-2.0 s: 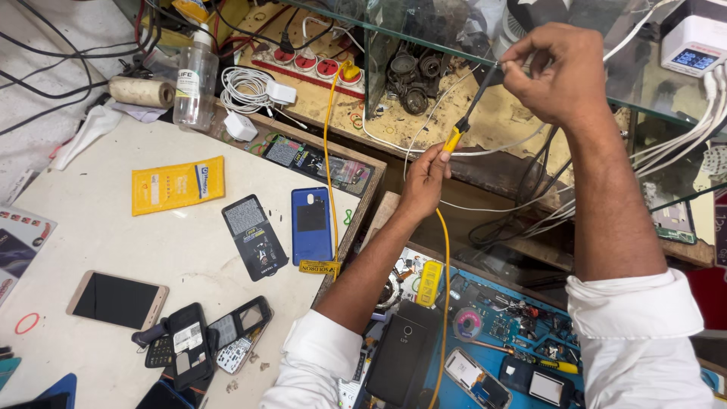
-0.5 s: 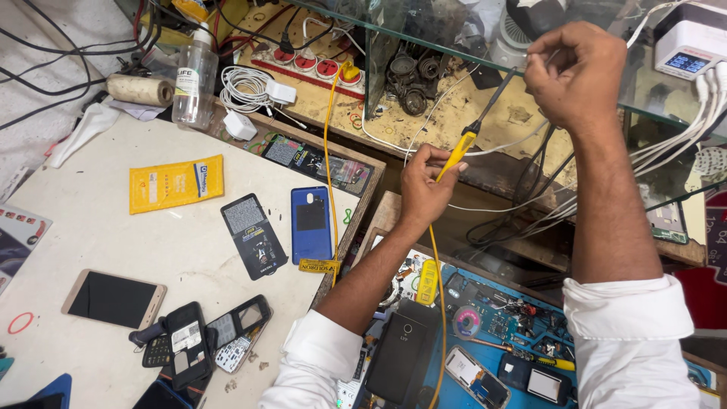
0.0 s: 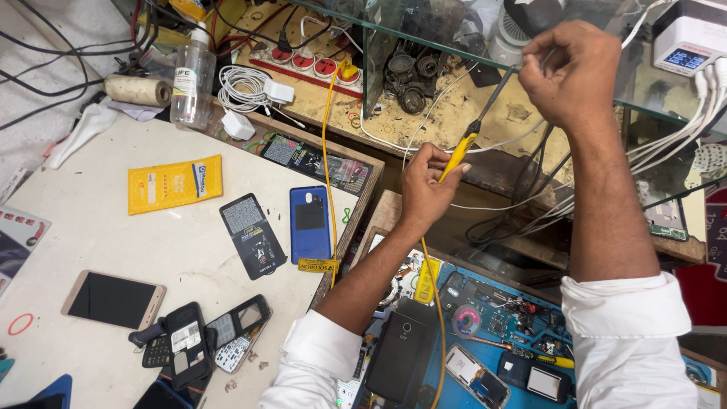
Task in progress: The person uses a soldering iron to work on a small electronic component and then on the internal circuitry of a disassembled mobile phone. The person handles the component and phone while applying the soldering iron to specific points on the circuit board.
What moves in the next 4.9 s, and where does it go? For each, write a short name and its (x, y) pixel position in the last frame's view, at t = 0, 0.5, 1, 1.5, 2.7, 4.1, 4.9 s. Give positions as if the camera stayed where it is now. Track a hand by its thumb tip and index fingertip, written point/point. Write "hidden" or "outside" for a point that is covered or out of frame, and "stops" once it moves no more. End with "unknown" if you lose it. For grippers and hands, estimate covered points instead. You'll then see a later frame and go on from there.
yellow soldering iron: (463, 147) (462, 147) (461, 140) (458, 136) stops
left hand: (465, 165)/(448, 162) (464, 166)/(446, 163) (459, 159)/(453, 158) (447, 153)/(459, 157) (446, 148)/(459, 156) stops
right hand: (543, 62)/(537, 61) (538, 60)/(535, 61) (534, 56)/(527, 56) (527, 58)/(524, 59) (523, 59)/(522, 55) (522, 52)/(524, 52) (531, 60)/(529, 55)

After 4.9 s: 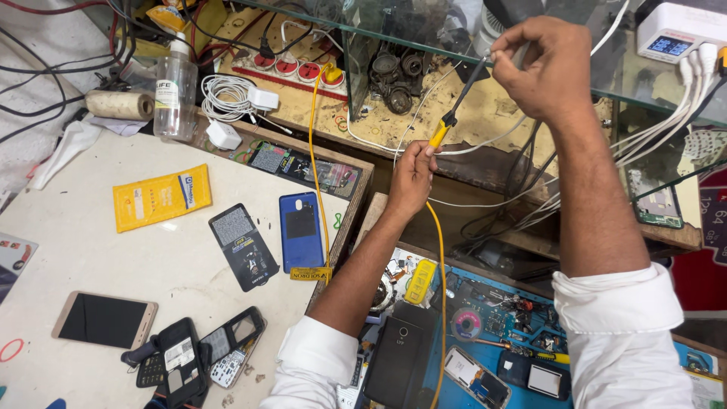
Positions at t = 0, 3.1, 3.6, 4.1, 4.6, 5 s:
yellow soldering iron: (441, 132) hidden outside outside outside outside
left hand: (432, 147)/(441, 152) outside outside outside outside (434, 408)/(437, 383)
right hand: (506, 56)/(503, 52) outside outside outside outside outside

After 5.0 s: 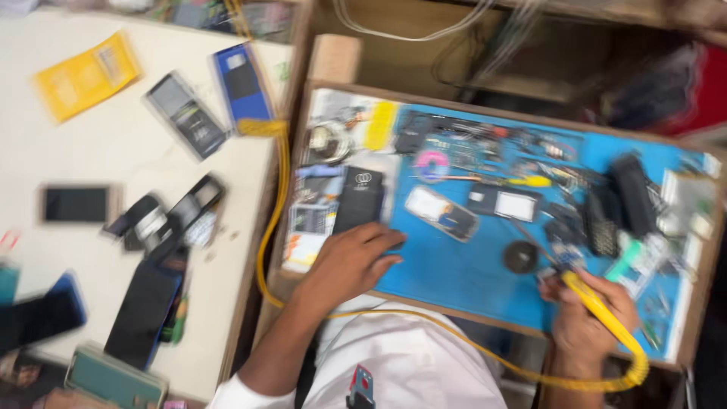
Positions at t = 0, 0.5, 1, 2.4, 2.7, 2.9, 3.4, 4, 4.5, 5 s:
yellow soldering iron: (577, 284) (577, 267) (568, 261) hidden hidden (542, 278) (558, 278) (529, 248) (494, 224) (480, 236)
dark solder wire spool: (118, 227) (118, 227) (118, 227) (118, 227) (118, 227) (58, 252) (420, 204) (426, 215) (437, 237) (411, 238)
small black plastic disc: (398, 240) (402, 247) (415, 241) (401, 255) stops
left hand: (397, 264)/(400, 241) (369, 264)/(383, 256) (371, 265)/(386, 258) (241, 260)/(230, 236) (50, 260)/(51, 237) (34, 268)/(35, 259) (407, 221)/(407, 188) (437, 227)/(431, 201) (440, 246)/(436, 216) (433, 243)/(423, 214)
right hand: (566, 286)/(577, 279) (571, 269)/(576, 265) (562, 267)/(570, 262) (455, 241)/(474, 241) (462, 244)/(482, 244) (520, 264)/(542, 270) (561, 279)/(571, 277) (529, 265)/(529, 255) (452, 237)/(487, 227) (447, 235)/(471, 229)

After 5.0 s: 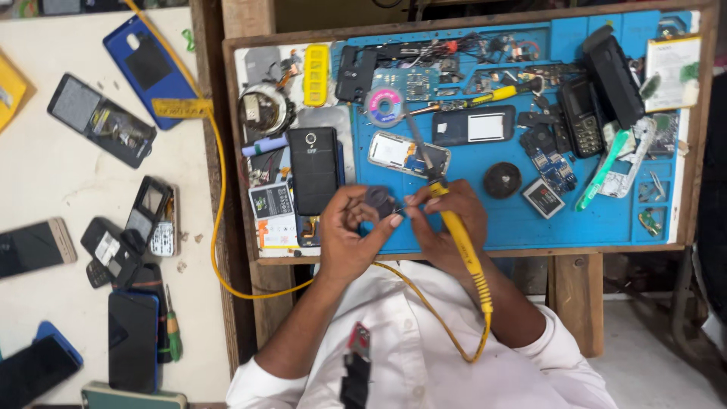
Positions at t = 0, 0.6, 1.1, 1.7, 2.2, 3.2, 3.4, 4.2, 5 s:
yellow soldering iron: (444, 202) (473, 186) (467, 188) (462, 189) (440, 186) (449, 185) (443, 188) stops
dark solder wire spool: (382, 202) (372, 196) (348, 207) (348, 214) (388, 197) (369, 189) (367, 188) (368, 194) (383, 226)
left hand: (397, 219)/(377, 189) (386, 214)/(384, 190) (366, 216)/(363, 190) (366, 220)/(363, 198) (386, 228)/(380, 190) (370, 207)/(369, 182) (368, 206)/(370, 179) (376, 210)/(367, 181) (376, 221)/(367, 200)
right hand: (409, 208)/(432, 201) (441, 200)/(468, 192) (438, 202)/(465, 193) (432, 202)/(460, 195) (407, 205)/(436, 189) (407, 202)/(444, 189) (403, 207)/(439, 192) (399, 211)/(432, 195) (395, 216)/(437, 190)

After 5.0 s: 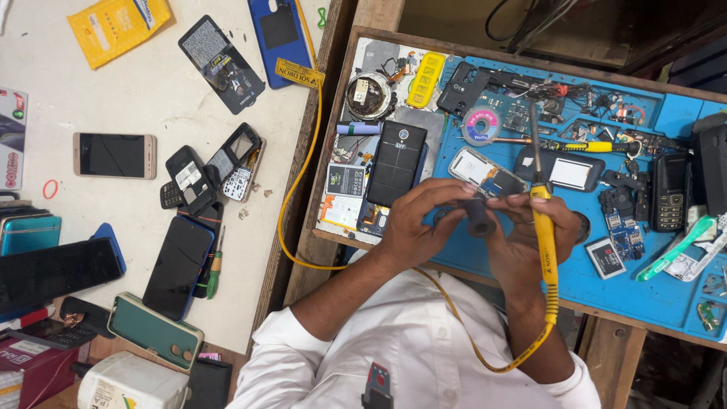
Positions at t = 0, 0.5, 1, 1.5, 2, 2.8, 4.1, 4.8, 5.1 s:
yellow soldering iron: (541, 202) (540, 205) (534, 218) (522, 217) (525, 216) (530, 206) (562, 224) (528, 235) (522, 235)
dark solder wire spool: (477, 216) (473, 218) (463, 215) (467, 217) (463, 211) (464, 195) (406, 173) stops
left hand: (463, 212)/(467, 188) (459, 212)/(466, 178) (455, 226)/(467, 171) (455, 222)/(472, 190) (453, 214)/(468, 196) (456, 210)/(469, 187) (427, 185)/(419, 160) stops
right hand: (480, 215)/(538, 202) (479, 217)/(536, 206) (468, 222)/(522, 222) (463, 223)/(509, 216) (459, 225)/(510, 213) (482, 216)/(525, 205) (567, 254)/(571, 220) (529, 243)/(545, 229) (521, 240)/(536, 227)

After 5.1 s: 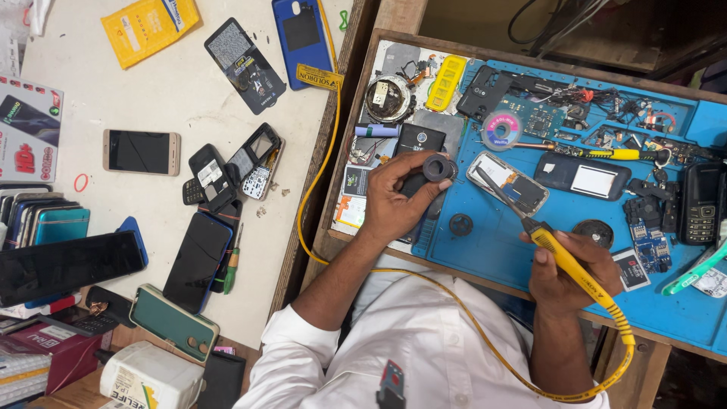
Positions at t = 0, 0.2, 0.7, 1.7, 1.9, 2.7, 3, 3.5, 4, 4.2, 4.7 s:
yellow soldering iron: (545, 241) (545, 241) (608, 237) (623, 250) (612, 250) (641, 239) (625, 268) (627, 290) (638, 305) (648, 302) (636, 304)
dark solder wire spool: (428, 174) (429, 174) (430, 174) (499, 173) (497, 174) (457, 53) outside hidden hidden hidden hidden
left hand: (446, 184)/(442, 158) (447, 185)/(443, 159) (445, 184)/(442, 159) (494, 191)/(498, 158) (494, 193)/(497, 158) (462, 89)/(447, 52) outside unknown
right hand: (544, 245)/(560, 232) (544, 244)/(559, 232) (613, 250)/(605, 236) (624, 259)/(642, 243) (614, 258)/(628, 245) (652, 251)/(636, 243) (635, 279)/(636, 267) (635, 303)/(647, 292) (641, 313)/(653, 306) (647, 313)/(662, 303) (637, 314)/(652, 305)

